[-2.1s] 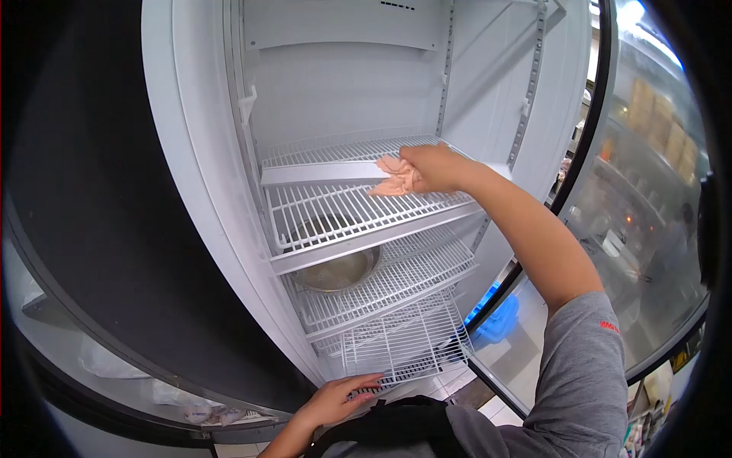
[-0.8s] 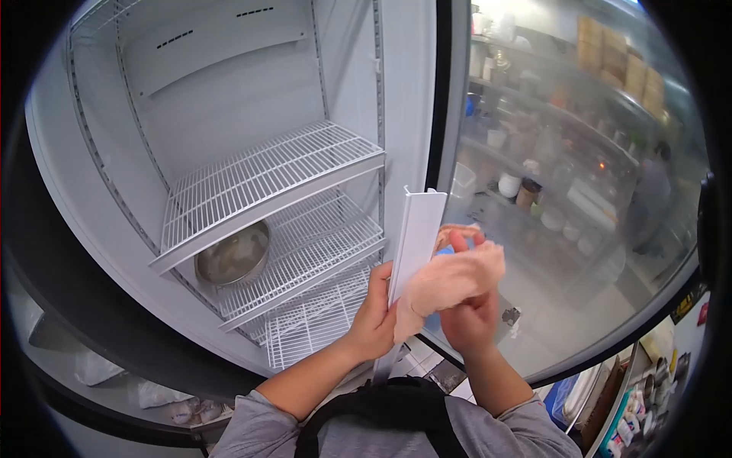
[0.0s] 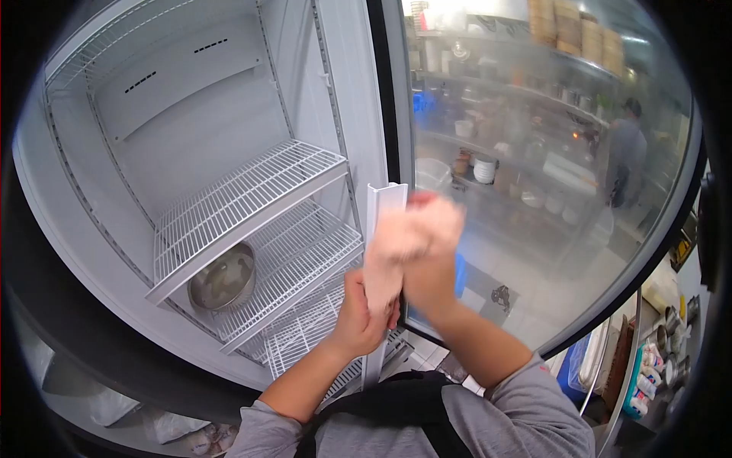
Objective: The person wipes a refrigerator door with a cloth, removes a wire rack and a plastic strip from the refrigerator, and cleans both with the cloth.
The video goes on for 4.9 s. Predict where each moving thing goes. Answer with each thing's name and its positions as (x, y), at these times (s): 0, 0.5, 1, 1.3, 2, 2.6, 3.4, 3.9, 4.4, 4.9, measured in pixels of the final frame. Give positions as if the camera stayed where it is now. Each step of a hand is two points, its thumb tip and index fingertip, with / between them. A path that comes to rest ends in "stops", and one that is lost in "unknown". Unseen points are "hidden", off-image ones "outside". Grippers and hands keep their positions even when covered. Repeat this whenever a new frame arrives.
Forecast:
white plastic strip: (380, 281) (359, 269) (387, 278) (412, 304) (398, 292) (334, 237) (279, 275) (292, 278) (297, 275) (306, 264)
peach cleaning cloth: (406, 240) (412, 278) (417, 274) (464, 247) (454, 246) (362, 312) (375, 348) (394, 337) (404, 332) (337, 292)
left hand: (386, 294)/(380, 274) (361, 278)/(357, 261) (394, 289)/(384, 265) (394, 340)/(389, 309) (384, 339)/(387, 325) (346, 347)/(354, 304) (262, 248)/(285, 263) (246, 258)/(278, 249) (263, 256)/(280, 247) (269, 257)/(289, 226)
right hand: (395, 233)/(394, 209) (392, 262)/(383, 258) (395, 255)/(388, 251) (474, 207)/(462, 217) (404, 263)/(400, 260) (356, 277)/(345, 279) (360, 337)/(358, 326) (398, 323)/(394, 304) (404, 324)/(401, 300) (343, 286)/(346, 275)

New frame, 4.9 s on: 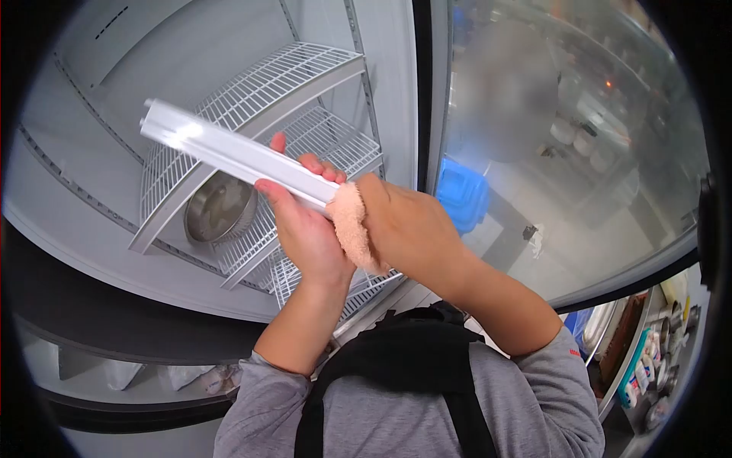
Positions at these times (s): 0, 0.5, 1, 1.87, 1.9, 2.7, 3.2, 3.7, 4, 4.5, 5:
white plastic strip: (309, 187) (269, 184) (279, 177) (287, 213) (298, 204) (458, 273) (452, 287) (452, 291) (451, 299) (444, 299) (369, 308)
peach cleaning cloth: (352, 226) (424, 266) (336, 220) (417, 290) (417, 295) (485, 311) (487, 315) (491, 323) (494, 342) (492, 341) (437, 315)
white wire rack: (343, 275) (343, 275) (343, 275) (343, 275) (343, 275) (343, 275) (333, 259) (335, 262) stops
left hand: (251, 183)/(284, 134) (224, 193)/(251, 141) (262, 194)/(285, 149) (225, 213)/(260, 151) (245, 214)/(286, 153) (349, 316)/(345, 313) (288, 302)/(301, 298) (294, 296)/(304, 290) (333, 288)/(344, 281) (293, 310)/(326, 312) (318, 318)/(301, 304)
right hand: (361, 217)/(365, 201) (422, 258)/(425, 236) (348, 217)/(348, 188) (412, 286)/(411, 257) (408, 292)/(406, 262) (465, 310)/(472, 287) (468, 315)/(469, 309) (468, 321)/(468, 307) (472, 338)/(471, 322) (467, 338)/(467, 323) (422, 319)/(401, 307)

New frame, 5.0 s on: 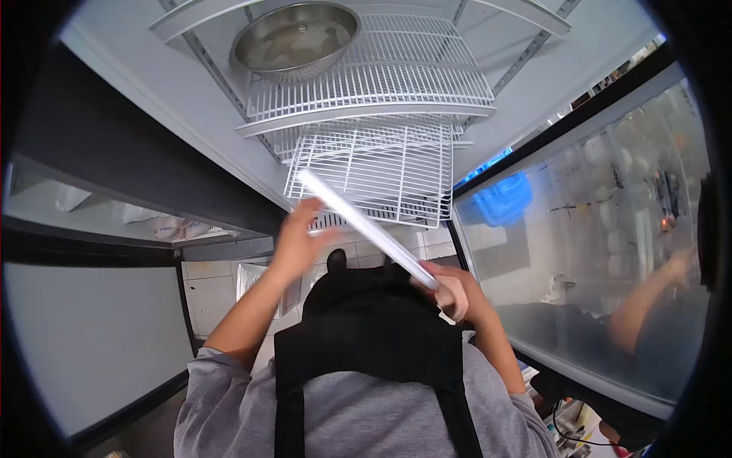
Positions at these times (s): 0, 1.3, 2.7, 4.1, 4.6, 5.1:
white plastic strip: (389, 246) (492, 311) (492, 299) (444, 435) (449, 438) (451, 438)
peach cleaning cloth: (451, 298) (476, 363) (466, 354) outside outside outside
white wire rack: (373, 175) (365, 205) (254, 331) (266, 291) (277, 287) (273, 288)
left hand: (336, 228)/(324, 200) (316, 291)/(312, 251) (80, 343)/(89, 342) (120, 119)/(123, 94) (153, 100)/(158, 81) (144, 108)/(150, 87)
right hand: (433, 292)/(422, 266) (472, 347)/(476, 337) (454, 333)/(452, 331) outside/(438, 445) outside/(443, 454) outside/(451, 455)

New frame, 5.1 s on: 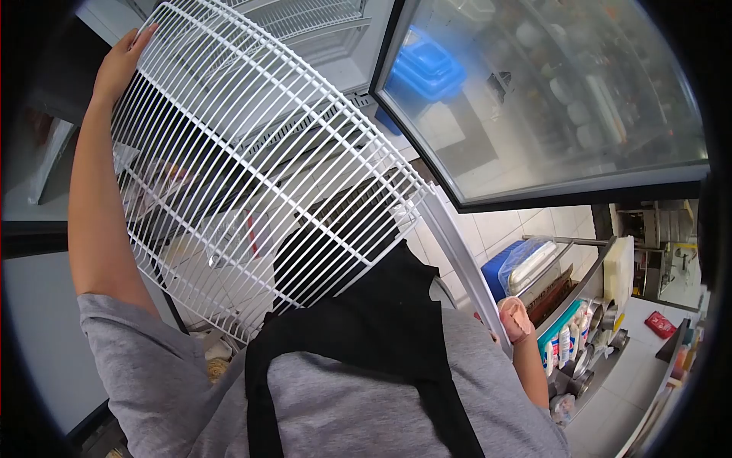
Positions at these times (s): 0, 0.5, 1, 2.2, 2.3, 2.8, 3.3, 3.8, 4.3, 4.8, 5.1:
white plastic strip: (475, 281) (475, 263) (479, 258) (496, 256) (499, 255) (497, 253) (495, 257) (492, 256) (481, 262) (474, 253) (464, 242)
peach cleaning cloth: (514, 318) (523, 313) (526, 320) (544, 311) (552, 310) (549, 308) (549, 306) (550, 303) (538, 309) (533, 303) (533, 302)
white wire rack: (257, 177) (258, 179) (261, 181) (265, 184) (264, 186) (262, 187) (268, 186) (272, 187) stops
left hand: (150, 29)/(145, 29) (144, 40)/(142, 44) (137, 50)/(142, 48) (137, 55)/(143, 61) (136, 58)/(135, 65) (142, 58)/(134, 66) (138, 54)/(141, 53) (161, 39)/(163, 42) (181, 37)/(174, 41) (187, 35)/(183, 39) (182, 39)/(173, 42)
right hand: (502, 314)/(484, 307) (507, 309)/(507, 298) (497, 328)/(501, 320) (513, 315)/(515, 310) (522, 316)/(524, 310) (521, 314)/(521, 309) (533, 314)/(528, 311) (530, 315)/(523, 307) (519, 314)/(521, 301) (509, 302)/(507, 299) (510, 306)/(505, 303)

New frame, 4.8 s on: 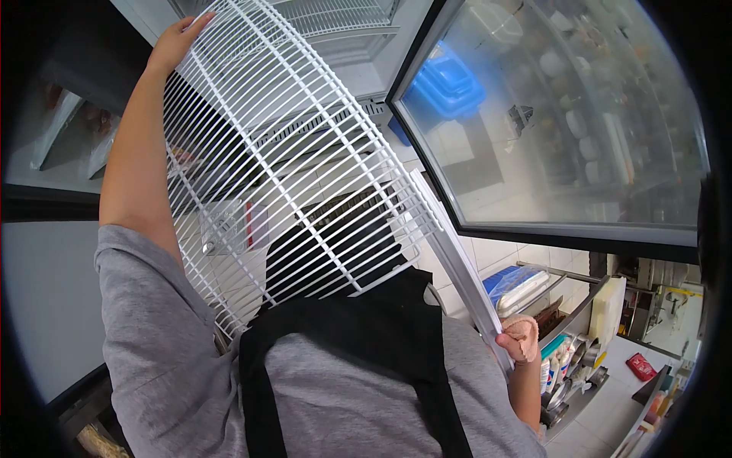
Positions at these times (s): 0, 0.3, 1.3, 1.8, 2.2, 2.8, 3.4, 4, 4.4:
white plastic strip: (469, 281) (461, 270) (475, 287) (473, 285) (471, 292) (434, 253) (432, 231) (419, 237) (441, 256)
peach cleaning cloth: (520, 338) (521, 338) (526, 353) (525, 358) (530, 355) (503, 305) (467, 234) (449, 237) (476, 268)
white wire rack: (277, 183) (276, 185) (274, 183) (271, 181) (265, 184) (262, 187) (257, 188) (257, 191) (253, 198)
left hand: (209, 15)/(204, 19) (203, 19)/(195, 20) (188, 25)/(184, 26) (189, 21)/(188, 29) (189, 26)/(186, 34) (195, 35)/(184, 36) (190, 33)/(181, 38) (186, 37)/(181, 45) (178, 46)/(176, 57)
right hand: (497, 334)/(495, 331) (497, 340)/(492, 334) (504, 362)/(500, 347) (502, 366)/(500, 350) (502, 367)/(499, 346) (480, 327)/(475, 319) (453, 266)/(442, 230) (425, 272)/(416, 233) (454, 297)/(447, 248)

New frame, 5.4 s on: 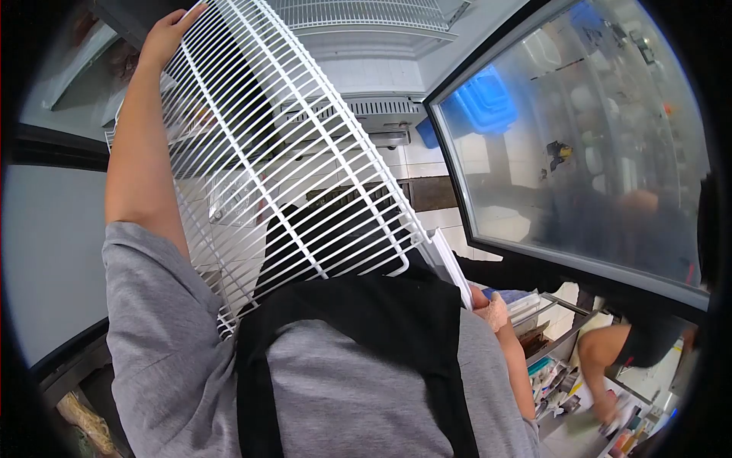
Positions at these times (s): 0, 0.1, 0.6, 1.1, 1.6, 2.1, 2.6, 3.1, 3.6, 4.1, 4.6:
white plastic strip: (456, 278) (458, 283) (459, 284) (460, 283) (458, 280) (444, 271) (446, 267) (461, 255) (469, 275) (471, 270) (469, 263)
peach cleaning cloth: (493, 313) (492, 311) (494, 317) (498, 320) (495, 313) (477, 309) (472, 297) (487, 270) (493, 294) (495, 293) (494, 279)
white wire rack: (256, 175) (257, 175) (257, 178) (258, 179) (257, 179) (261, 173) (289, 178) (321, 181) (330, 187) (326, 183) (326, 177)
left hand: (201, 7)/(199, 19) (198, 6)/(197, 16) (197, 6)/(198, 13) (198, 6)/(197, 13) (201, 2)/(202, 6) (207, 1)/(203, 7) (252, 15)/(231, 11) (289, 17)/(261, 13) (309, 29)/(278, 21) (313, 12)/(283, 8) (318, 18)/(288, 9)
right hand: (459, 303)/(468, 291) (457, 303)/(467, 291) (459, 318)/(467, 288) (466, 337)/(471, 290) (467, 326)/(467, 281) (440, 302)/(451, 275) (446, 305)/(452, 269) (463, 278)/(466, 252) (470, 301)/(473, 272) (469, 298)/(475, 268) (476, 296)/(474, 267)

